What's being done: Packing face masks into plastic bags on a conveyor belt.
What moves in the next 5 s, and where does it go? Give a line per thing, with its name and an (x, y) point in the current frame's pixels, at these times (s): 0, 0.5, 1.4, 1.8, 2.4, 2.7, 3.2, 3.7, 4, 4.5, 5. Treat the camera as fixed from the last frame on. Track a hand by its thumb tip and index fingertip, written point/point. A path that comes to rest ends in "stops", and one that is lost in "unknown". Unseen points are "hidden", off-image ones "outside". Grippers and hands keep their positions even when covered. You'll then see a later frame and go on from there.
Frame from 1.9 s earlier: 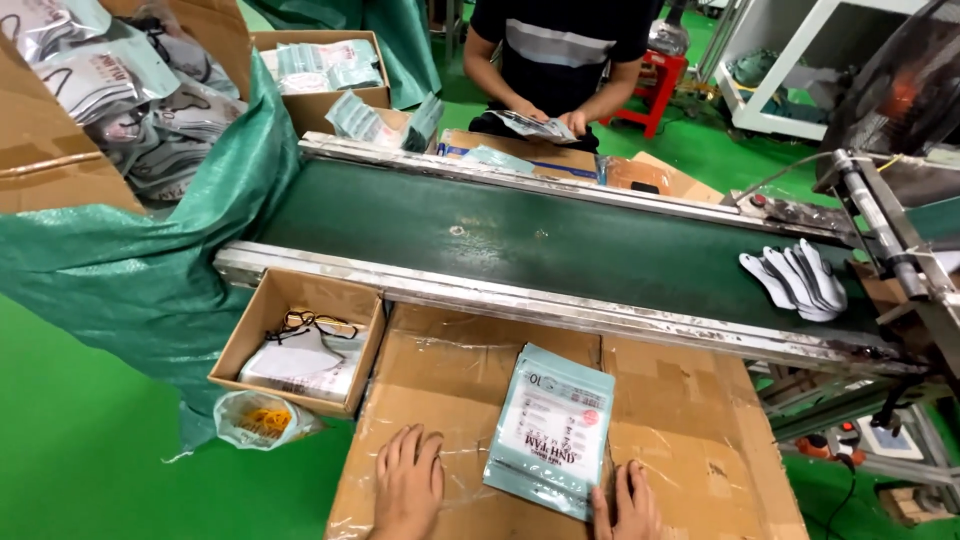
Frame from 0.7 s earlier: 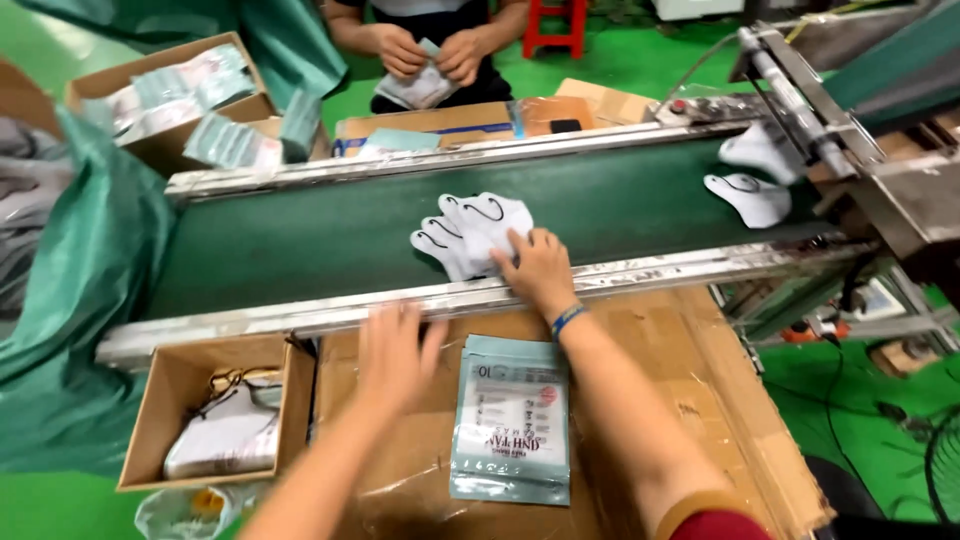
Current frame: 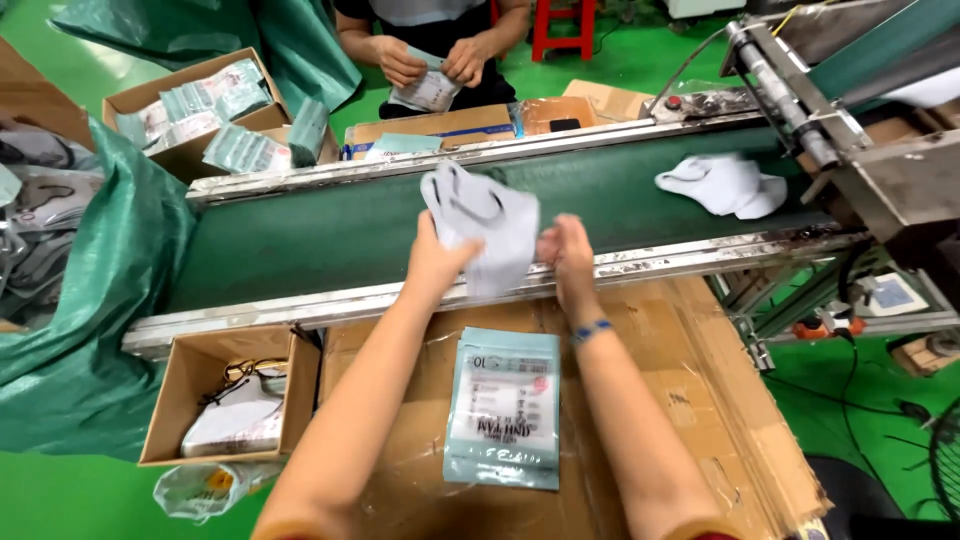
stack of grey face masks: (485, 225) (449, 479) outside outside outside (443, 507) (440, 500) (476, 471) (471, 470) hidden hidden
teal printed plastic bag: (504, 411) (504, 411) (504, 411) (504, 411) (506, 426) (513, 485) (519, 462) (510, 446) (480, 459) outside (515, 537)
left hand: (480, 246)/(446, 210) (442, 515)/(408, 414) outside outside/(465, 482) outside/(505, 519) (436, 511)/(446, 479) (425, 503)/(427, 465) (449, 489)/(462, 467) (441, 505)/(462, 483) outside outside
right hand: (563, 221)/(553, 220) (494, 504)/(474, 455) outside (512, 490)/(503, 470) (489, 447)/(475, 442) (479, 473)/(472, 456) (454, 491)/(452, 458) (445, 524)/(435, 472) (444, 539)/(427, 493) outside/(501, 534) (523, 531)/(522, 516)

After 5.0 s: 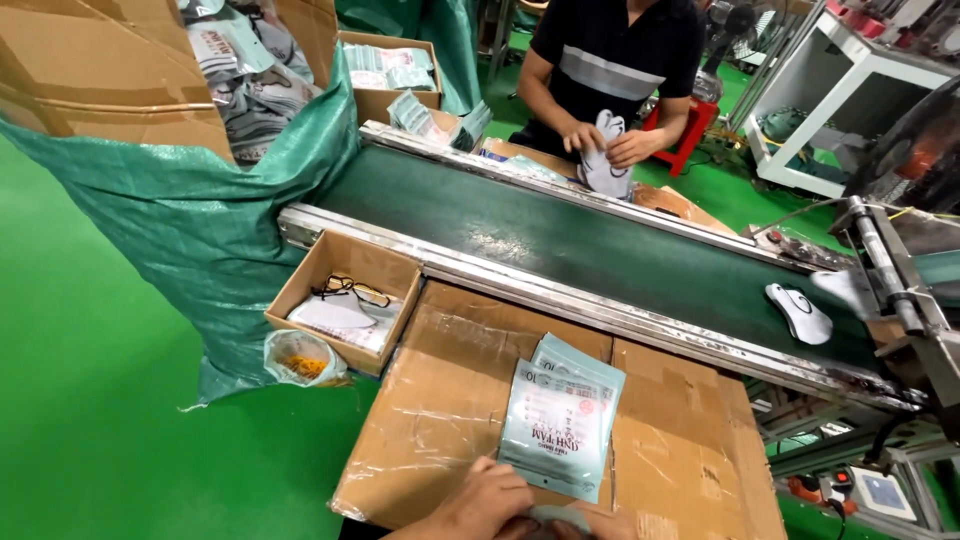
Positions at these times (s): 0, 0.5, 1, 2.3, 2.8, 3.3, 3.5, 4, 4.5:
stack of grey face masks: (798, 314) (798, 314) (798, 314) (798, 314) (798, 314) (798, 314) (798, 314) (798, 314) (666, 275)
left hand: (529, 528)/(521, 514) (504, 513)/(507, 515) (398, 309)/(402, 298) (448, 428)/(443, 397) (447, 429)/(442, 399) (447, 432)/(443, 402) (448, 429)/(444, 401) (450, 432)/(445, 409) (498, 389)/(494, 366)
right hand: (557, 523)/(557, 511) (652, 520)/(651, 517) (645, 477)/(644, 474) (610, 485)/(623, 478) (610, 488)/(621, 481) (609, 488)/(620, 483) (611, 490)/(621, 484) (695, 408)/(713, 387) (678, 298)/(690, 293)

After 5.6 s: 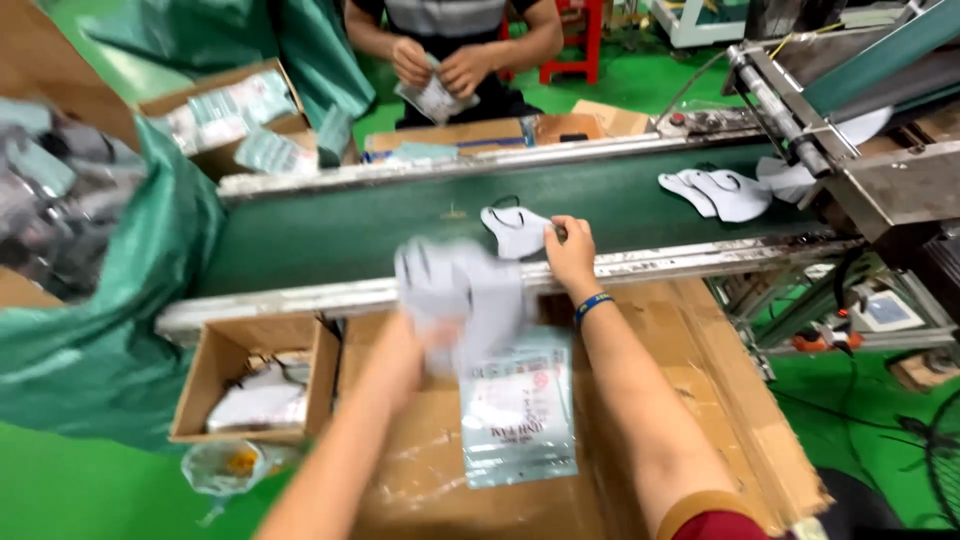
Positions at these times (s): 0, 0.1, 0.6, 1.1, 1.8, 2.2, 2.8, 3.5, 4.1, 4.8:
stack of grey face masks: (462, 300) (468, 402) (391, 398) (325, 536) (364, 508) (365, 481) (354, 529) outside outside outside
single grey face mask: (258, 402) (258, 402) (258, 402) (258, 402) (287, 412) (355, 417) hidden hidden hidden hidden
teal printed plastic bag: (518, 420) (518, 420) (518, 420) (518, 420) (518, 420) (518, 420) (518, 420) (518, 420) (518, 420) (518, 479)
left hand: (454, 332)/(447, 294) (457, 429)/(449, 387) (413, 426)/(393, 395) outside/(369, 449) (265, 431)/(258, 424) (303, 440)/(311, 424) (375, 536)/(325, 461) outside/(393, 480) outside/(536, 517) outside
right hand: (548, 225)/(555, 218) (540, 224)/(555, 215) (434, 376)/(433, 341) (433, 523)/(426, 428) (449, 481)/(439, 450) (427, 466)/(423, 443) (437, 493)/(434, 467) (454, 523)/(435, 478) (540, 496)/(531, 484) (517, 484)/(502, 482)

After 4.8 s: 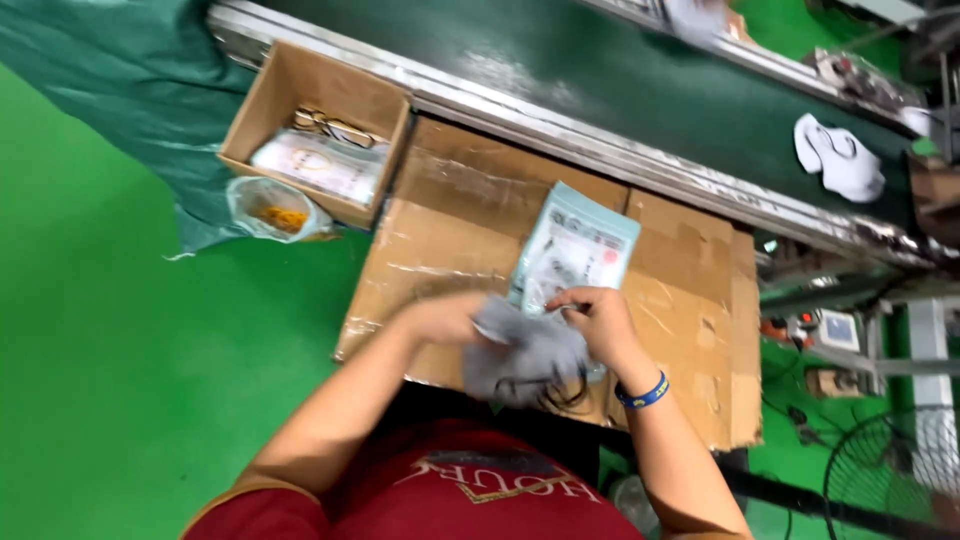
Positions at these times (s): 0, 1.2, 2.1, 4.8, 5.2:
stack of grey face masks: (523, 354) (533, 433) (561, 158) hidden hidden
teal printed plastic bag: (567, 307) (533, 435) (563, 123) hidden hidden
stack of grey face masks: (840, 158) (840, 158) (840, 158) (840, 158) (797, 124)
teal printed plastic bag: hidden (573, 266) (573, 266) (569, 254) (584, 284)
left hand: (506, 349)/(525, 336) (530, 456)/(549, 441) (462, 83)/(463, 98) (536, 304)/(549, 256) (489, 295)/(487, 265)
right hand: (569, 310)/(556, 303) (543, 443)/(531, 412) (717, 342)/(701, 330) (628, 297)/(661, 272) (814, 159)/(831, 159)

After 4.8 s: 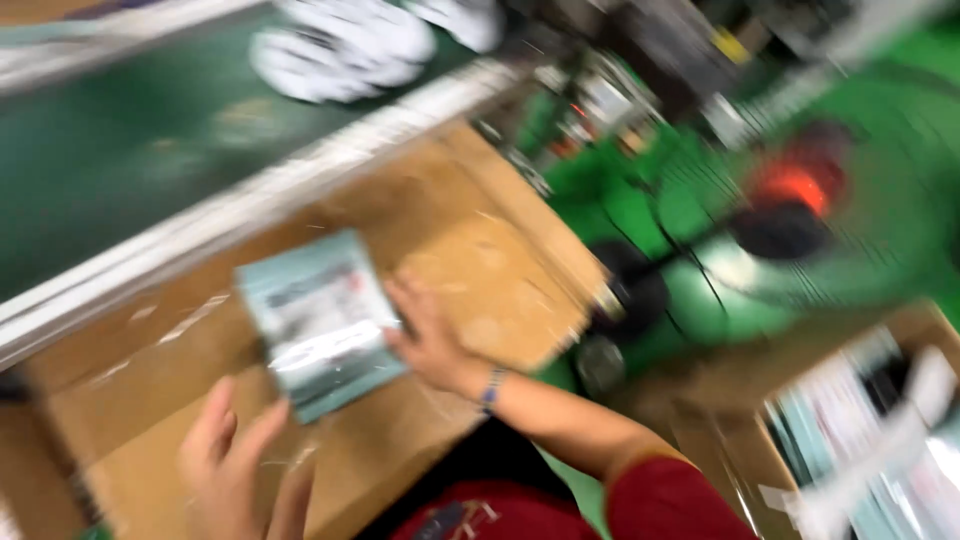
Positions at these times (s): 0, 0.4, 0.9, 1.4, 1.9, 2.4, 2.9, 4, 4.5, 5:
stack of grey face masks: (342, 48) (376, 43) (227, 91) (254, 72) (118, 256) (88, 398) outside outside outside outside
teal printed plastic bag: (322, 324) (367, 328) stops
left hand: (296, 447)/(259, 402) (282, 440)/(250, 423) (239, 131)/(208, 153) (306, 100)/(237, 102) (169, 294)/(140, 252) (206, 401)/(132, 367) outside/(163, 523) (315, 525)/(293, 494) outside/(271, 518) outside/(316, 494)
right hand: (384, 332)/(390, 283) (431, 55)/(445, 40) (306, 114)/(317, 92) (321, 117)/(312, 96) (304, 109)/(332, 110) (243, 309)/(241, 303) (336, 502)/(307, 455) (353, 495)/(329, 453) (359, 511)/(338, 491) (410, 413)/(385, 398)

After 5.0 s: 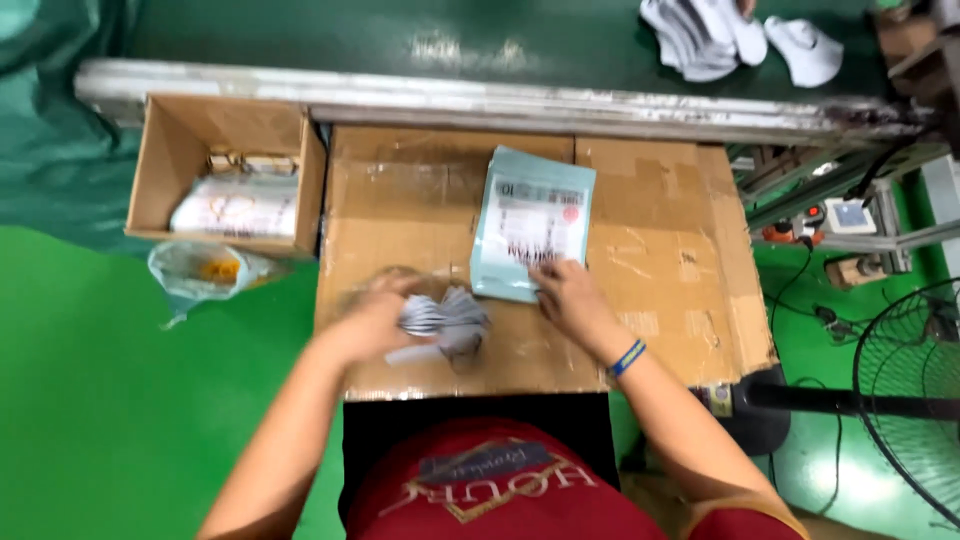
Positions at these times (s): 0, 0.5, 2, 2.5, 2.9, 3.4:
stack of grey face masks: (444, 324) (521, 379) (478, 316) (491, 279) (486, 398) (517, 358)
teal printed plastic bag: (533, 225) (537, 220) (569, 299) (534, 271) (509, 392) (523, 351)
left hand: (437, 354)/(447, 299) (523, 382)/(520, 350) (471, 316)/(480, 297) (478, 298)/(485, 281) (510, 434)/(533, 396) (490, 375)/(484, 354)
right hand: (539, 295)/(529, 271) (533, 294)/(538, 279) (530, 282)/(520, 269) (479, 323)/(470, 277) (495, 395)/(495, 343) (527, 340)/(522, 332)

